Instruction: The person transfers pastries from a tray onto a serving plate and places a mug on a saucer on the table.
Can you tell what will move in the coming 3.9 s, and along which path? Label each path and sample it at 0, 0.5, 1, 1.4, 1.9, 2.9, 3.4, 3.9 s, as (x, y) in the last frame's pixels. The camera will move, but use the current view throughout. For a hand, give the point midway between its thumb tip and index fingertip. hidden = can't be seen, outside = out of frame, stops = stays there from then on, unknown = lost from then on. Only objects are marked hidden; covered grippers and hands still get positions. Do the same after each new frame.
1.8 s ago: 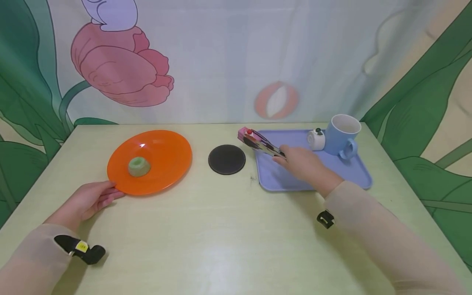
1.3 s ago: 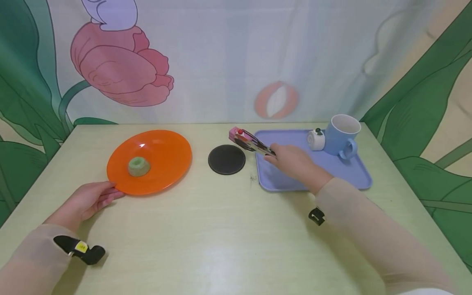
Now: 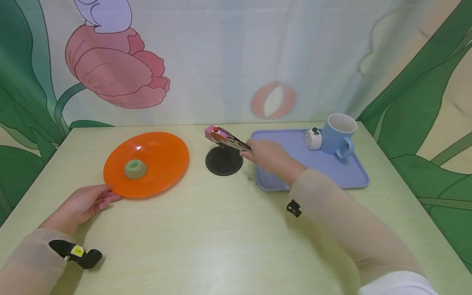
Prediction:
metal serving tongs: (233, 142) (227, 142) (221, 143) (216, 143) (211, 143) (197, 143) (194, 144) (189, 144)
pink cake slice with cherry: (213, 133) (207, 133) (201, 133) (197, 135) (192, 136) (177, 136) (174, 136) (170, 137)
right hand: (245, 154) (239, 153) (235, 153) (230, 153) (225, 153) (213, 153) (210, 153) (206, 154)

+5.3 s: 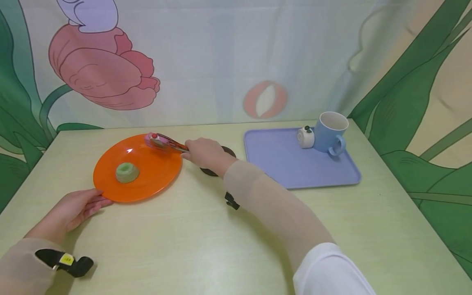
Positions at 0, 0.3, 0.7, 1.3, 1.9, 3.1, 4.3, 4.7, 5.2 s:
metal serving tongs: (172, 145) (169, 146) (166, 146) (160, 149) (154, 151) (151, 153) (155, 153) (158, 154) (163, 154)
pink cake slice with cherry: (153, 139) (150, 142) (147, 143) (141, 146) (136, 147) stops
right hand: (190, 154) (186, 154) (184, 156) (178, 159) (173, 159) (170, 161) (175, 162) (178, 162) (181, 161)

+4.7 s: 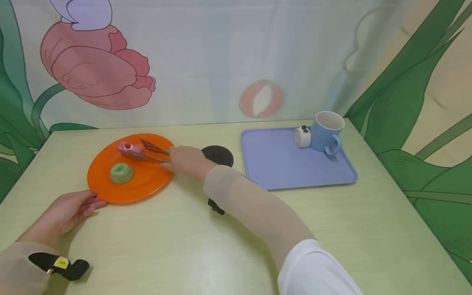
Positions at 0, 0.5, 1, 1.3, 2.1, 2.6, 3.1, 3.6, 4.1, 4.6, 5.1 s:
metal serving tongs: (153, 154) (159, 154) (163, 155) (166, 155) (177, 155) (192, 153) (208, 150) (220, 147) (235, 144) (249, 144) (257, 145)
right hand: (174, 163) (178, 161) (182, 163) (185, 163) (195, 164) (208, 162) (222, 160) (232, 157) (243, 150) (256, 151) (263, 153)

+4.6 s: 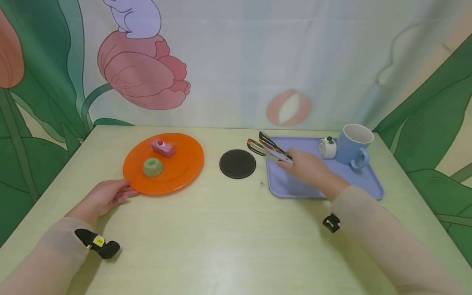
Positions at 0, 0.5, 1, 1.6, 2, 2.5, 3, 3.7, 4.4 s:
metal serving tongs: (273, 150) (281, 151) (291, 151) (300, 153) (307, 155) (313, 156) (318, 156) (329, 158) (340, 159)
right hand: (279, 157) (287, 160) (295, 163) (303, 165) (309, 164) (313, 162) (320, 166) (329, 168) (340, 167)

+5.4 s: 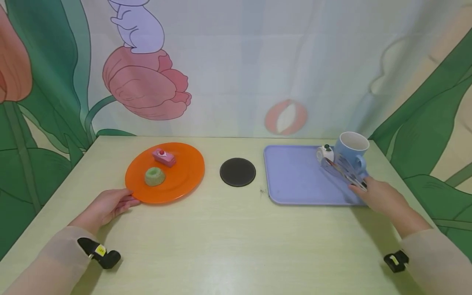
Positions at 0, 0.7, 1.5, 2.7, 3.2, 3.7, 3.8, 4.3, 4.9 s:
metal serving tongs: (346, 171) (342, 174) (340, 175) (330, 165) stops
white cake roll with toppings: (325, 155) (325, 155) (325, 155) (317, 151) stops
right hand: (345, 177) (343, 179) (340, 180) (333, 172) (333, 172) (334, 173) stops

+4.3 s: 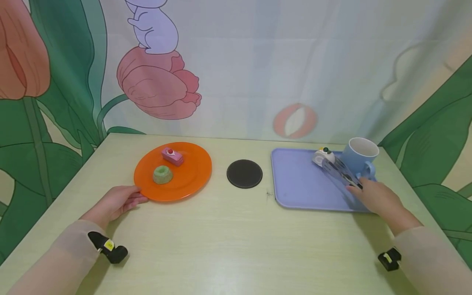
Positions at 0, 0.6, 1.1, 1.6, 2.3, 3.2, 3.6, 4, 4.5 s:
metal serving tongs: (341, 172) (341, 172) (337, 173) (333, 174) (328, 175) (319, 175) (315, 175) (308, 176) (302, 174)
white cake roll with toppings: (324, 157) (323, 156) (318, 158) (314, 159) (308, 160) (298, 161) (293, 161) (286, 161) (280, 160)
right hand: (342, 181) (342, 182) (338, 182) (335, 185) (331, 188) (323, 189) (319, 189) (313, 188) (309, 188)

